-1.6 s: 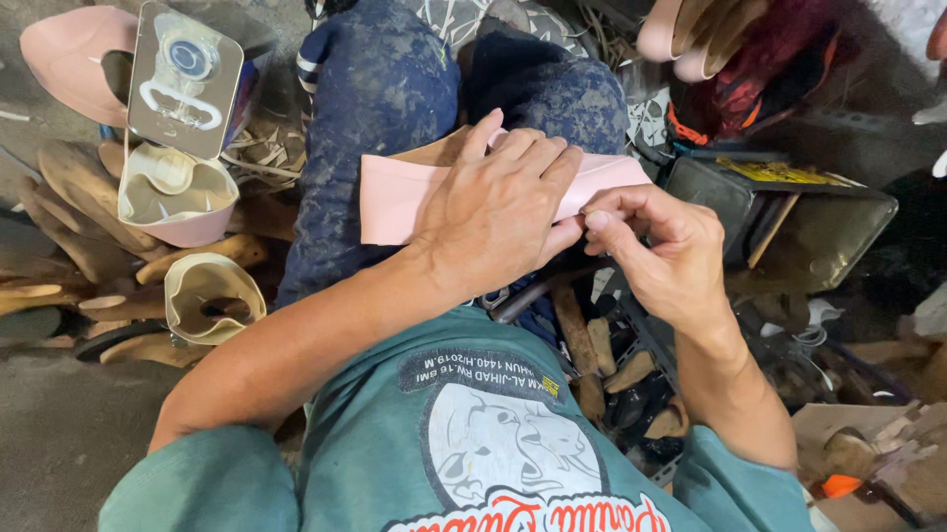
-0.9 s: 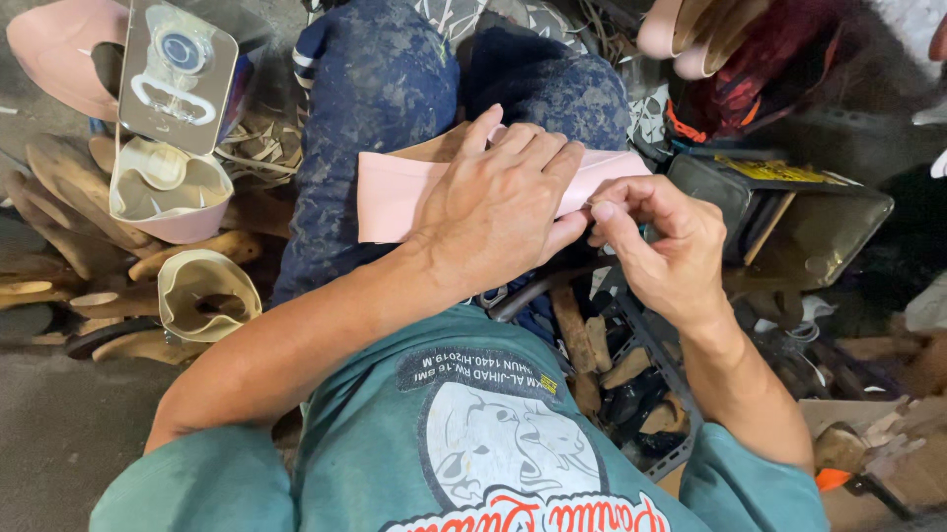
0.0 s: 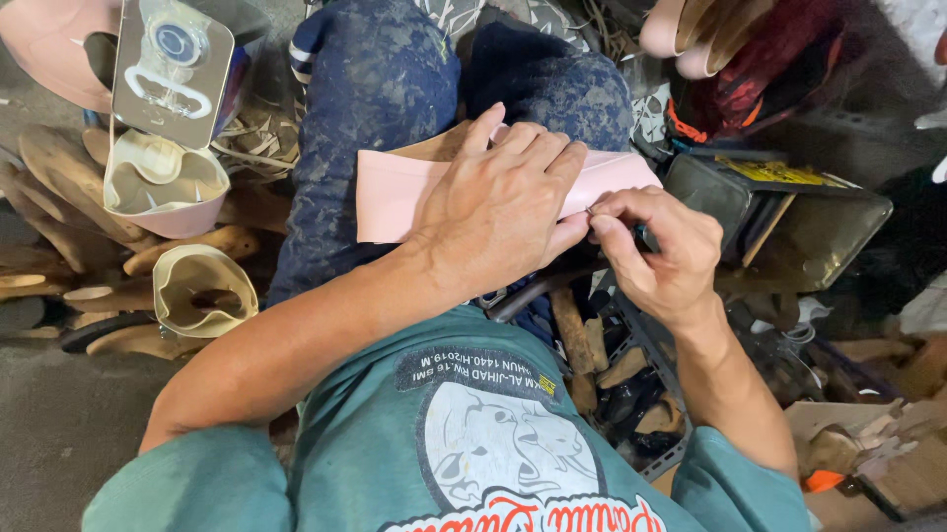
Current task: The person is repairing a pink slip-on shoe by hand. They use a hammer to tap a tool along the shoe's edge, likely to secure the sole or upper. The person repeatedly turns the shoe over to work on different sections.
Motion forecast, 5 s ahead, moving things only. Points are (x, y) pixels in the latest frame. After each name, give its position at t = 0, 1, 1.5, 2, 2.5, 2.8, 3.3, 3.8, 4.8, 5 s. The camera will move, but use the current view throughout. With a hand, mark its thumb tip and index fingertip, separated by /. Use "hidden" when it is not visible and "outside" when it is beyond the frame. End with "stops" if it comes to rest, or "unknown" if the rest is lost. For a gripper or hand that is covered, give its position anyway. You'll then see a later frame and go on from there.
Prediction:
cobbler's hammer with wooden handle: (568, 310) (568, 310) (568, 310) (559, 301) (670, 271) (718, 336) (753, 345) (715, 315) (748, 288) (694, 270)
left hand: (589, 226)/(581, 158) (589, 227)/(582, 158) (585, 229)/(575, 175) (591, 224)/(577, 178) (566, 232)/(586, 168) (588, 224)/(587, 166) (577, 228)/(584, 168) (581, 216)/(564, 173) (575, 226)/(569, 193) (573, 227)/(568, 191)
right hand: (603, 221)/(605, 219) (605, 222)/(604, 226) (597, 221)/(598, 222) (546, 331)/(563, 311) (632, 294)/(659, 258) (676, 339)/(677, 319) (711, 343)/(663, 330) (671, 315)/(662, 316) (698, 309)/(708, 235) (651, 283)/(659, 246)

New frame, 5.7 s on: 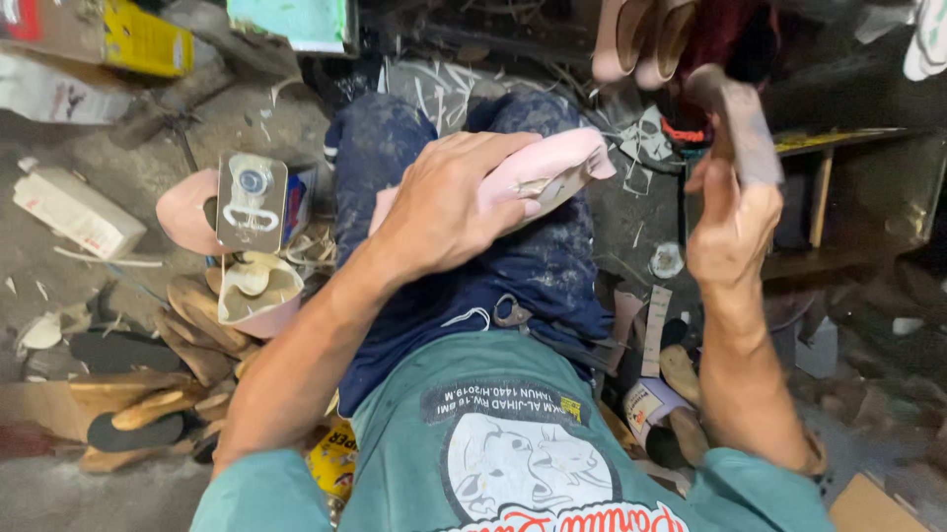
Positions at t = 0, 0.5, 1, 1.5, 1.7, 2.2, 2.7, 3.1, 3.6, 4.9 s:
pink slip-on shoe on a wooden last: (503, 180) (432, 178) (469, 174) (459, 193) (475, 202) (489, 235) (477, 215) (457, 163) (456, 125) (465, 140)
metal pincers with dark handles: (530, 322) (530, 322) (557, 330) (545, 338) (502, 321) (506, 325) (488, 296) (477, 241) (472, 197) (466, 232)
left hand: (528, 212)/(533, 147) (373, 246)/(347, 204) (428, 237)/(406, 197) (429, 251)/(408, 211) (443, 268)/(420, 230) (448, 293)/(442, 255) (447, 266)/(426, 229) (433, 216)/(413, 178) (422, 182)/(410, 140) (427, 193)/(423, 154)

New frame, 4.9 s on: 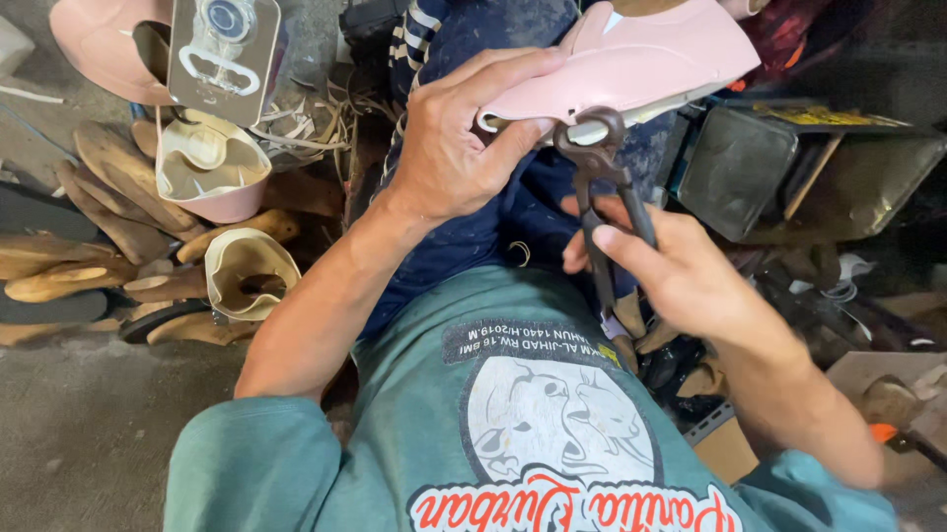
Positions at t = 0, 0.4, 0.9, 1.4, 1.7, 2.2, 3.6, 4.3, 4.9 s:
pink slip-on shoe on a wooden last: (624, 66) (617, 83) (624, 127) (615, 104) (622, 64) (631, 75) hidden (608, 84) (618, 151)
metal pincers with dark handles: (602, 192) (603, 220) (610, 236) (609, 207) (617, 174) (607, 184) (589, 173) (601, 165) (872, 98)
left hand: (542, 123)/(559, 70) (536, 139)/(551, 86) (548, 183)/(563, 150) (550, 160)/(561, 118) (557, 118)/(567, 68) (560, 123)/(559, 67) unknown
right hand: (608, 239)/(588, 250) (600, 274)/(586, 238) (605, 280)/(596, 252) (605, 252)/(596, 263) (617, 215)/(606, 229) (606, 216)/(588, 220) (600, 208)/(630, 175) (586, 191)/(604, 154) (782, 123)/(791, 127)

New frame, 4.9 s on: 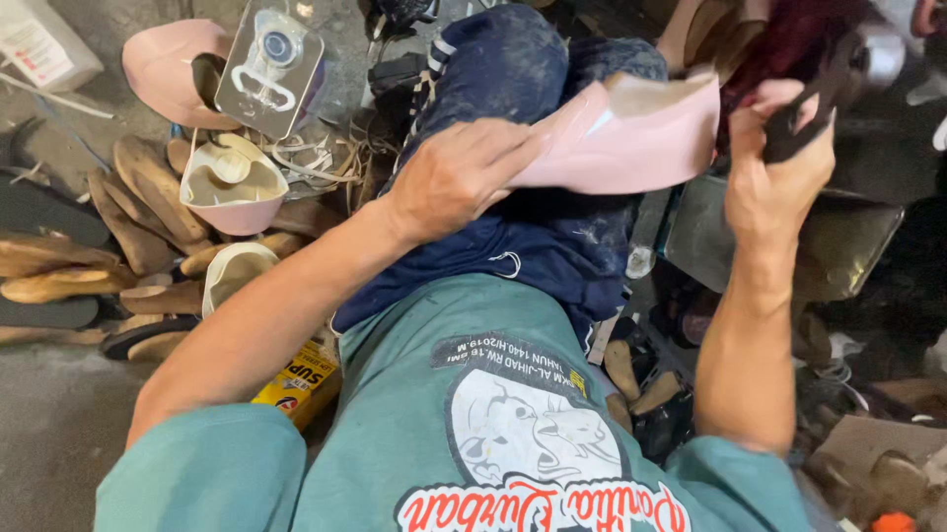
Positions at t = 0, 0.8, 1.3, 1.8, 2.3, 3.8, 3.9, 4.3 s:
pink slip-on shoe on a wooden last: (614, 140) (577, 168) (589, 177) (584, 158) (533, 134) (553, 147) (557, 147) (556, 120)
metal pincers with dark handles: (821, 100) (663, 208) stops
left hand: (518, 184)/(545, 139) (550, 200)/(582, 172) (562, 209)/(587, 189) (476, 108)/(548, 47) (472, 97)/(560, 103) (497, 102)/(588, 105) (508, 109)/(591, 112) (481, 91)/(564, 92)
right hand: (751, 122)/(759, 131) (638, 218)/(626, 222) (638, 211)/(625, 212) stops

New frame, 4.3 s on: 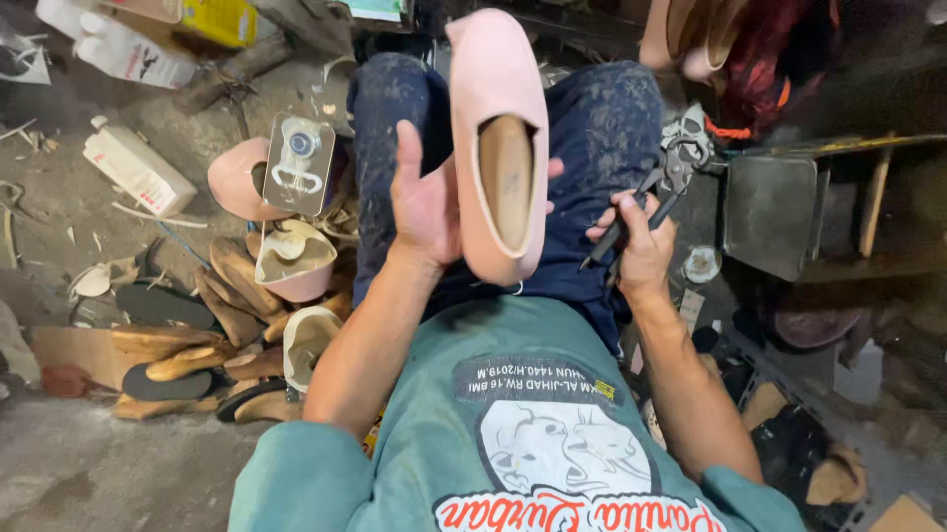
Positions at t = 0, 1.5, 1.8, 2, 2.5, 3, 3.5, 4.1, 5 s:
pink slip-on shoe on a wooden last: (499, 145) (480, 164) (490, 155) (511, 152) (458, 170) (490, 155) (517, 182) (499, 154) (508, 158)
metal pincers with dark handles: (654, 195) (649, 195) (621, 218) (582, 215) (461, 143) (534, 236) (545, 292) (540, 244) (550, 269)
left hand: (419, 139)/(504, 118) (509, 181)/(477, 104) (500, 160)/(500, 110) (449, 157)/(436, 123) (442, 175)/(449, 140) (456, 191)/(451, 142) (473, 245)/(477, 207) (478, 211)/(468, 164) (480, 219)/(472, 184)
right hand: (630, 206)/(619, 207) (616, 228)/(609, 208) (608, 243)/(587, 234) (567, 248)/(560, 233) (463, 137)/(468, 129) (530, 273)/(523, 282) (549, 330)/(527, 313) (539, 284)/(543, 302) (543, 306)/(537, 298)

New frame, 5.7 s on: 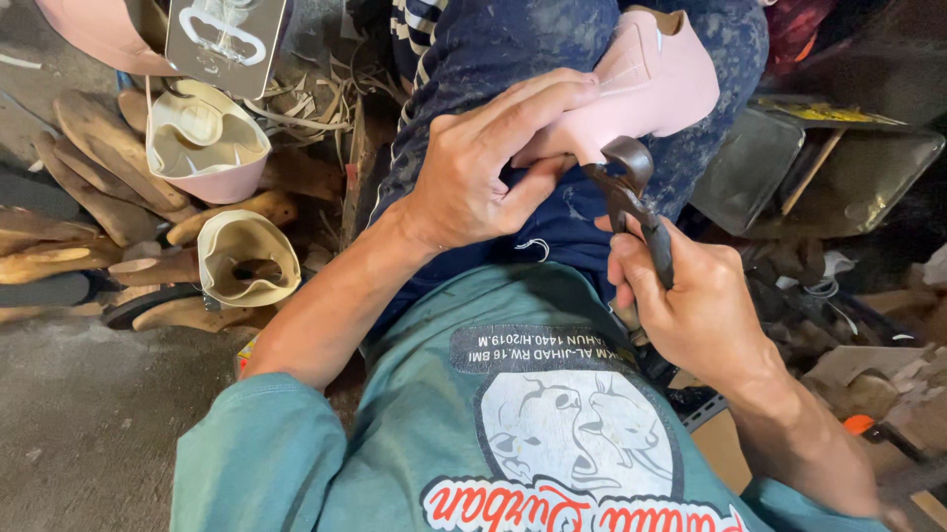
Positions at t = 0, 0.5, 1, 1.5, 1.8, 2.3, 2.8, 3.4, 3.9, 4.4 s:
pink slip-on shoe on a wooden last: (624, 92) (630, 88) (630, 98) (626, 96) (643, 94) (658, 110) (637, 117) (632, 117) (640, 128) (648, 118)
metal pincers with dark handles: (633, 207) (633, 201) (620, 219) (610, 219) (621, 188) (641, 193) (642, 182) (635, 181) (616, 207) (626, 179)
left hand: (556, 154)/(585, 98) (556, 155)/(566, 74) (572, 210)/(592, 124) (573, 146)/(583, 88) (576, 141)/(588, 80) (592, 164)/(601, 98) (583, 160)/(571, 88) (582, 151)/(553, 93) (593, 170)/(605, 123) (586, 148)/(587, 95)
right hand: (628, 251)/(612, 266) (624, 238)/(614, 268) (614, 241)/(613, 249) (610, 242)/(616, 238) (625, 224)/(626, 213) (647, 233)/(639, 222) (643, 218)/(660, 221) (628, 204)/(636, 202) (619, 221)/(646, 231) (621, 211)/(607, 221)

